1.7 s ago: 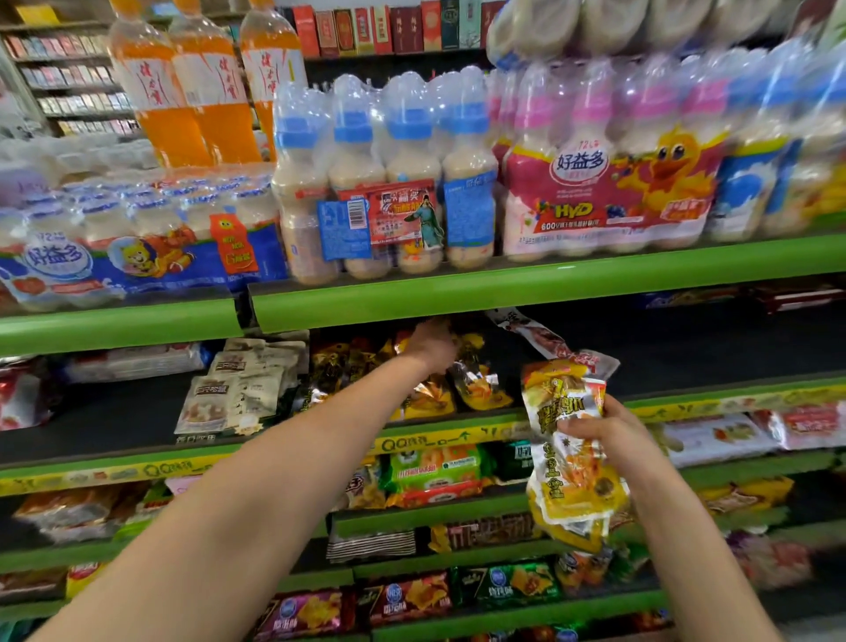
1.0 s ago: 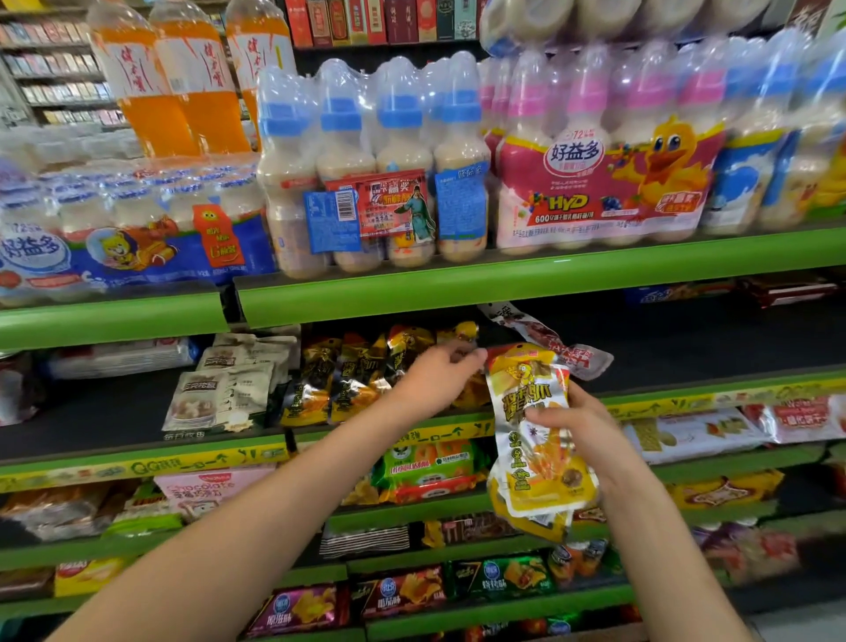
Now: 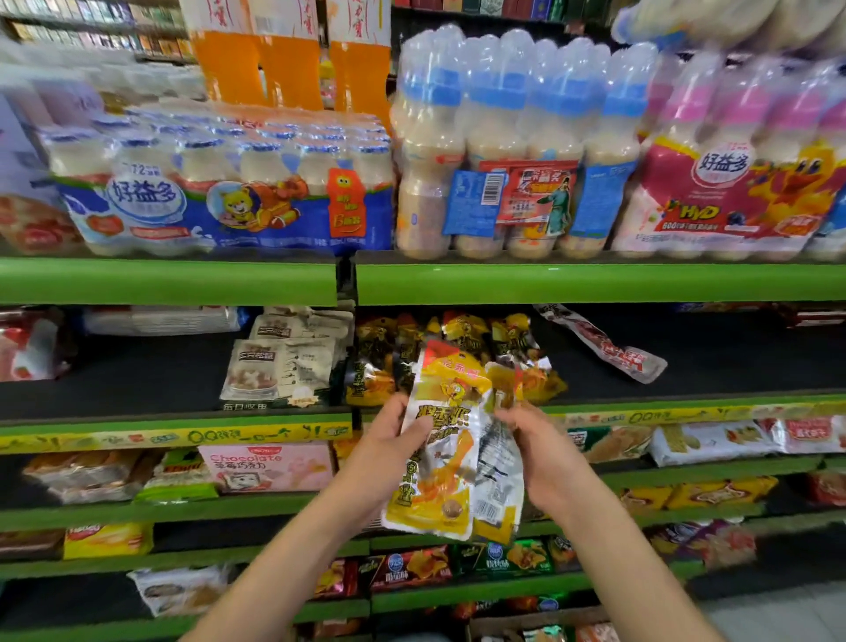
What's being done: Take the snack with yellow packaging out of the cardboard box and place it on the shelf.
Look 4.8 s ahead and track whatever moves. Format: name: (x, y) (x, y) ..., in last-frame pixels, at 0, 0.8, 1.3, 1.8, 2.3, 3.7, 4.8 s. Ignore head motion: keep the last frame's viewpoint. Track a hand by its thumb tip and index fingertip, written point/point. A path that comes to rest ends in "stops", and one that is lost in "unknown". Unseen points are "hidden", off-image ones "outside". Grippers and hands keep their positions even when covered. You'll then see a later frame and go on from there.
yellow snack packet: (439, 439) (455, 459) (590, 487) (715, 519) (704, 510) (511, 405) (487, 400)
yellow snack packet: (500, 463) (532, 480) (687, 503) (805, 514) (782, 513) (582, 417) (575, 421)
left hand: (427, 415)/(436, 417) (452, 435)/(457, 398) (565, 451)/(589, 432) (682, 484)/(714, 462) (673, 478)/(699, 455) (520, 387)/(528, 375) (472, 370)/(499, 373)
right hand: (486, 416)/(476, 407) (515, 471)/(529, 449) (682, 479)/(693, 465) (819, 525)/(810, 492) (810, 530)/(789, 494) (572, 412)/(546, 393) (603, 418)/(571, 386)

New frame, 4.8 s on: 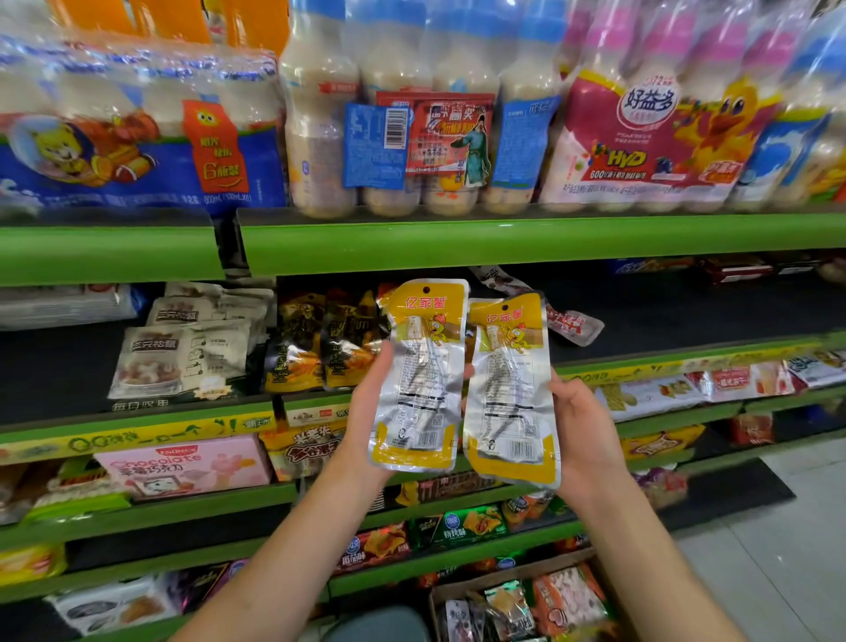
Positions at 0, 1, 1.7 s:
yellow snack packet: (422, 375) (440, 383) hidden
yellow snack packet: (510, 389) (469, 395) hidden
left hand: (403, 344)/(435, 345) (455, 347)/(452, 314) (341, 316)/(321, 312)
right hand: (538, 385)/(505, 354) (449, 399)/(466, 335) (359, 338)/(362, 313)

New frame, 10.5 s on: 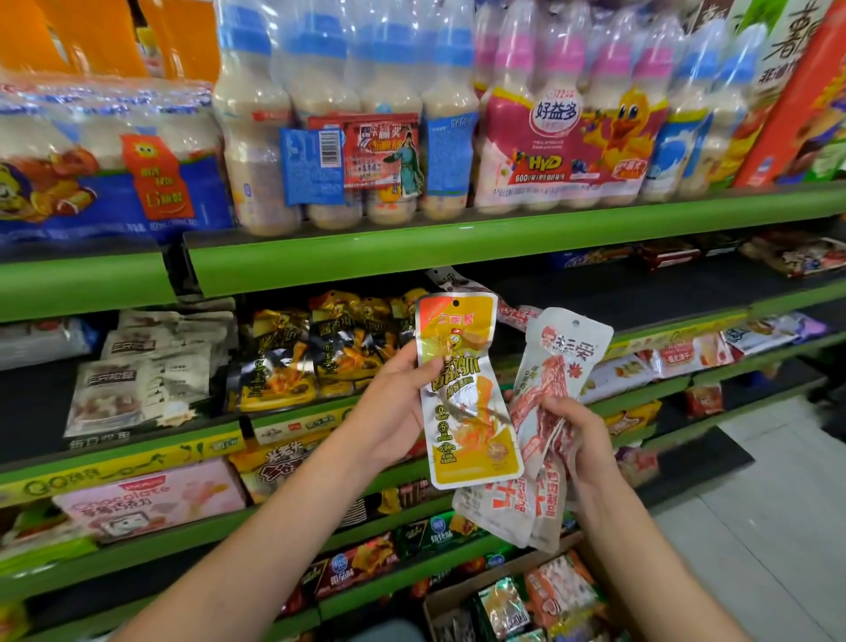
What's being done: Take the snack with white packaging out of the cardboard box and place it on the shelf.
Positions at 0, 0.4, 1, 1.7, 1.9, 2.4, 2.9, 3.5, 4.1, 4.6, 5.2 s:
yellow snack packet: (464, 389) (444, 389) (453, 404) (422, 392) (425, 389) (434, 376) (383, 357) hidden hidden hidden hidden
white and red snack packet: (492, 299) (492, 299) (492, 299) (492, 299) (492, 299) (492, 299) (492, 299) (492, 299) (502, 306) (527, 304) (536, 417)
bunch of white and red snack packets: (539, 430) (533, 430) (529, 432) (529, 433) (528, 429) (518, 428) (506, 430) (569, 440) (645, 417) (670, 429) (601, 451)
left hand: (442, 362)/(457, 343) (437, 348)/(439, 340) (461, 393)/(488, 381) (420, 387)/(466, 363) (421, 383)/(467, 359) (440, 375)/(454, 351) (407, 300)/(377, 288) (449, 320)/(435, 305) (516, 298)/(494, 300) (522, 297)/(516, 270) (543, 409)/(556, 389)
right hand: (538, 403)/(518, 401) (535, 400)/(508, 392) (540, 420)/(498, 402) (528, 403)/(493, 392) (531, 399)/(493, 394) (520, 400)/(481, 391) (509, 407)/(471, 390) (573, 412)/(533, 395) (658, 386)/(619, 373) (677, 402)/(633, 387) (587, 431)/(568, 426)

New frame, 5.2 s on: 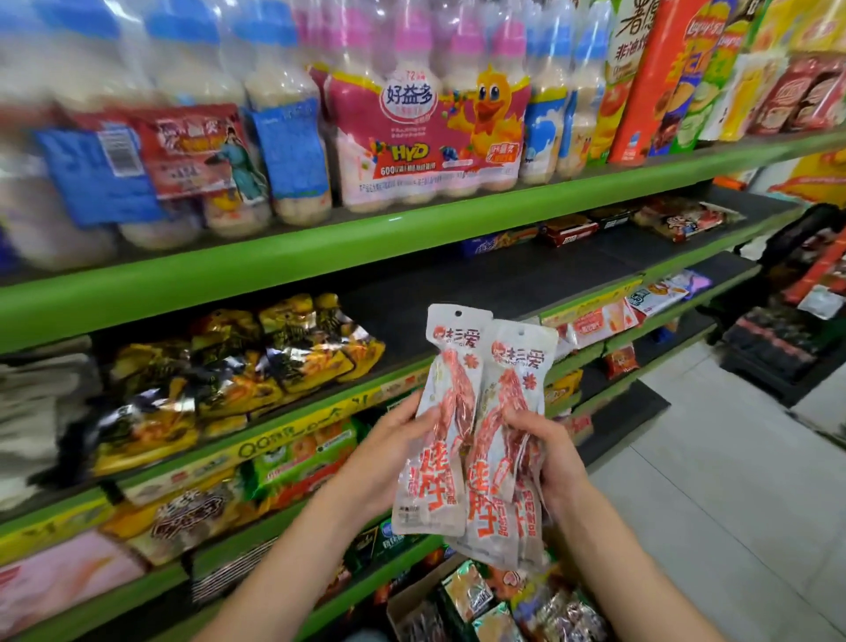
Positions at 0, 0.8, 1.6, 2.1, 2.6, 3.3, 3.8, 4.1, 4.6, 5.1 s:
white and red snack packet: (443, 420) (391, 429) (400, 427) (414, 435) (402, 439) (410, 441) (417, 435) (436, 422) (425, 305) (393, 316)
bunch of white and red snack packets: (509, 443) (461, 451) (463, 454) (491, 450) (499, 447) (500, 451) (504, 449) (527, 432) (564, 377) (609, 346)
left hand: (448, 411)/(460, 387) (386, 413)/(400, 398) (405, 412)/(390, 366) (435, 460)/(445, 426) (424, 464)/(438, 435) (400, 421)/(439, 432) (409, 415)/(442, 427) (425, 410)/(457, 410) (434, 314)/(412, 296) (410, 295)/(380, 285)
right hand: (494, 426)/(477, 423) (452, 426)/(433, 420) (464, 425)/(442, 417) (489, 427)/(447, 414) (489, 412)/(457, 396) (499, 420)/(462, 405) (483, 418)/(450, 405) (530, 398)/(492, 385) (575, 347)/(526, 345) (612, 318)/(569, 323)

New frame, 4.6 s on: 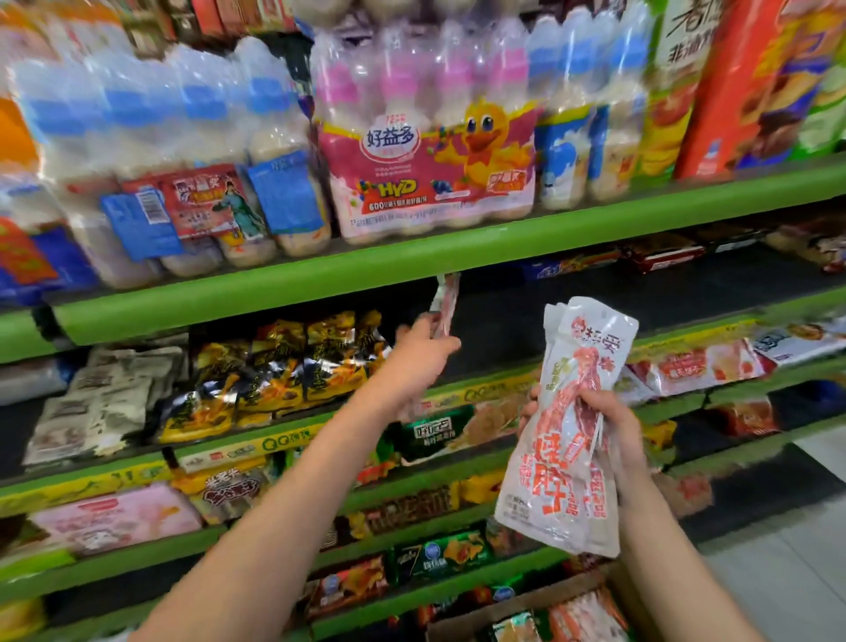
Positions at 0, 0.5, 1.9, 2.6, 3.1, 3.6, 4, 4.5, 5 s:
white and red snack packet: (438, 331) (424, 338) stops
bunch of white and red snack packets: (568, 426) (641, 398) (589, 419) (612, 427) (618, 427) (602, 418) (602, 416) (594, 401) (601, 401)
white and red snack packet: hidden hidden (548, 387) (575, 408) (582, 404) (570, 397) (570, 396) (565, 386) (514, 390)
left hand: (454, 340)/(439, 320) (447, 318)/(424, 306) (559, 412)/(549, 399) (558, 433)/(571, 418) (562, 421)/(575, 408) (547, 412)/(572, 399) (548, 409)/(570, 395) (584, 419)/(557, 359) (515, 411)/(534, 369)
right hand: (576, 395)/(538, 384) (644, 365)/(597, 365) (575, 386)/(551, 373) (577, 394)/(555, 382) (585, 385)/(564, 374) (574, 378)/(557, 367) (572, 376)/(558, 365) (564, 377)/(549, 366) (590, 388)/(580, 368)

